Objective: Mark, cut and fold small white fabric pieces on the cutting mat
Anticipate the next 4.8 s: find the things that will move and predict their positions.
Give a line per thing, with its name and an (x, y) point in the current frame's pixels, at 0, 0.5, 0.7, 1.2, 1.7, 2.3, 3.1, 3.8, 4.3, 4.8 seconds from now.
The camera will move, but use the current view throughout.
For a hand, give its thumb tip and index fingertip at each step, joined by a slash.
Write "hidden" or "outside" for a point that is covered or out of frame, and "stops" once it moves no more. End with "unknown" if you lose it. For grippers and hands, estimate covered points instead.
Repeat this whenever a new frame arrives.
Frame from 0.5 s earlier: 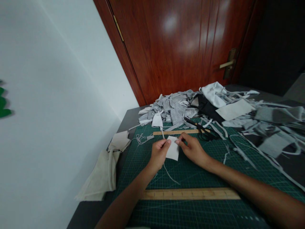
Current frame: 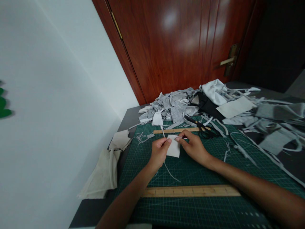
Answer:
small white fabric piece: (173, 146) (174, 148) (175, 148) (174, 147) (176, 147) (177, 146) (172, 139) (173, 140) (171, 137) (176, 139)
left hand: (172, 139)/(172, 145) (172, 139)/(173, 146) (173, 140)/(173, 146) (170, 139)/(172, 144) (173, 139)/(170, 148) (174, 140)/(172, 146) (168, 135)/(168, 141) (169, 136)/(169, 141) (170, 136)/(170, 139) (173, 143)/(174, 145)
right hand: (177, 137)/(179, 141) (178, 137)/(180, 142) (178, 137)/(179, 142) (175, 136)/(177, 137) (179, 135)/(181, 141) (180, 136)/(177, 134) (175, 138)/(176, 132) (179, 139)/(174, 139) (177, 145)/(176, 145) (177, 138)/(180, 141)

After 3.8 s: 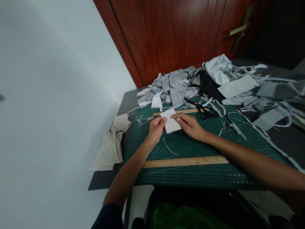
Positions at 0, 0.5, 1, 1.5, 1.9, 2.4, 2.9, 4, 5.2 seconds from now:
small white fabric piece: (171, 121) (169, 118) (173, 119) (174, 121) (175, 120) (175, 124) (177, 125) (175, 129) (171, 122)
left hand: (167, 117)/(167, 122) (168, 117)/(168, 121) (171, 123)/(171, 125) (174, 127)/(173, 129) (173, 123)/(173, 119) (172, 123)/(173, 125) (173, 122)/(172, 123) (174, 123)/(170, 126) (167, 117)/(166, 119)
right hand: (177, 119)/(171, 120) (174, 124)/(173, 125) (175, 118)/(178, 122) (175, 118)/(178, 120) (174, 119)/(177, 121) (173, 121)/(175, 122) (172, 123)/(176, 121) (169, 127)/(172, 122) (173, 128)/(169, 118)

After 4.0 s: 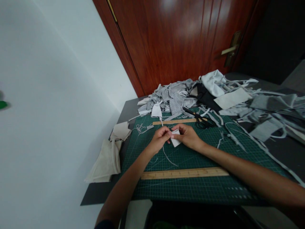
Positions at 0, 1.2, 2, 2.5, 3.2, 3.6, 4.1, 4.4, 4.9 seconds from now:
small white fabric piece: (175, 138) (171, 132) (175, 134) (175, 137) (177, 140) (175, 136) (171, 133) (171, 132) (252, 93)
left hand: (174, 133)/(170, 136) (167, 127)/(166, 128) (172, 130)/(170, 131) (174, 132)/(170, 136) (178, 137)/(173, 137) (174, 131)/(169, 133) (170, 128)/(167, 132) (169, 127)/(167, 132) (172, 134)/(170, 137)
right hand: (169, 137)/(172, 131) (174, 137)/(169, 128) (171, 134)/(169, 128) (172, 134)/(170, 130) (174, 131)/(175, 133) (174, 129)/(175, 135) (172, 131)/(171, 128) (172, 130)/(172, 132) (244, 90)/(248, 90)

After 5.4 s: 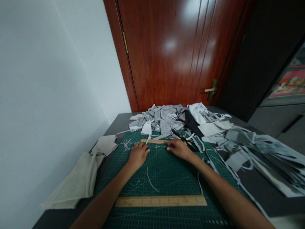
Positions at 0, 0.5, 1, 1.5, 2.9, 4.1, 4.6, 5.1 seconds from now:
small grey fabric piece: hidden hidden hidden (164, 127) (163, 126) (144, 132) (143, 146) (155, 150)
right hand: (170, 146)/(171, 145) (170, 146)/(169, 147) (195, 137)/(190, 136) (174, 140)/(171, 138) (168, 130)/(167, 129) (152, 135)/(156, 135) (147, 144)/(145, 145) (162, 148)/(166, 148)

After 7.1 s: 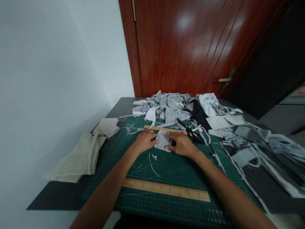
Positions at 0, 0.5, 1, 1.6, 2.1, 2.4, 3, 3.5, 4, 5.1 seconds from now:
small grey fabric piece: (163, 141) (163, 141) (162, 140) (165, 140) (163, 140) (162, 141) (162, 141) (161, 142) (162, 142) (198, 110)
left hand: (158, 142)/(159, 138) (156, 141)/(159, 136) (159, 143)/(159, 139) (163, 139)/(161, 138) (163, 136)/(159, 135) (164, 133)/(161, 140) (165, 135)/(161, 141) (161, 136)/(157, 141) (159, 138)/(157, 142) (152, 125)/(145, 133)
right hand: (166, 148)/(168, 142) (169, 151)/(171, 144) (166, 145)/(166, 140) (167, 137)/(166, 137) (167, 137)/(166, 139) (165, 139)/(165, 141) (167, 137)/(166, 139) (164, 138)/(164, 140) (164, 138)/(165, 139) (201, 108)/(202, 110)

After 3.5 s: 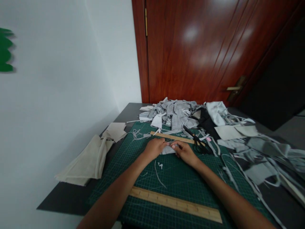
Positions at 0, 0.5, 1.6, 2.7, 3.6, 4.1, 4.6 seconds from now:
small grey fabric piece: (168, 149) (169, 149) (207, 118) hidden hidden hidden hidden
long grey fabric piece: hidden hidden (178, 120) (178, 120) (202, 106) (183, 120) (177, 135)
left hand: (168, 143)/(164, 148) (166, 144)/(164, 148) (160, 131)/(153, 139) (167, 140)/(160, 146) (171, 147)/(170, 144) (164, 134)/(164, 132) (157, 130)/(156, 127)
right hand: (172, 145)/(171, 147) (171, 145)/(172, 147) (211, 116)/(211, 118) (190, 124)/(189, 124) (210, 101)/(214, 101) (196, 113)/(193, 114) (205, 107)/(212, 104)

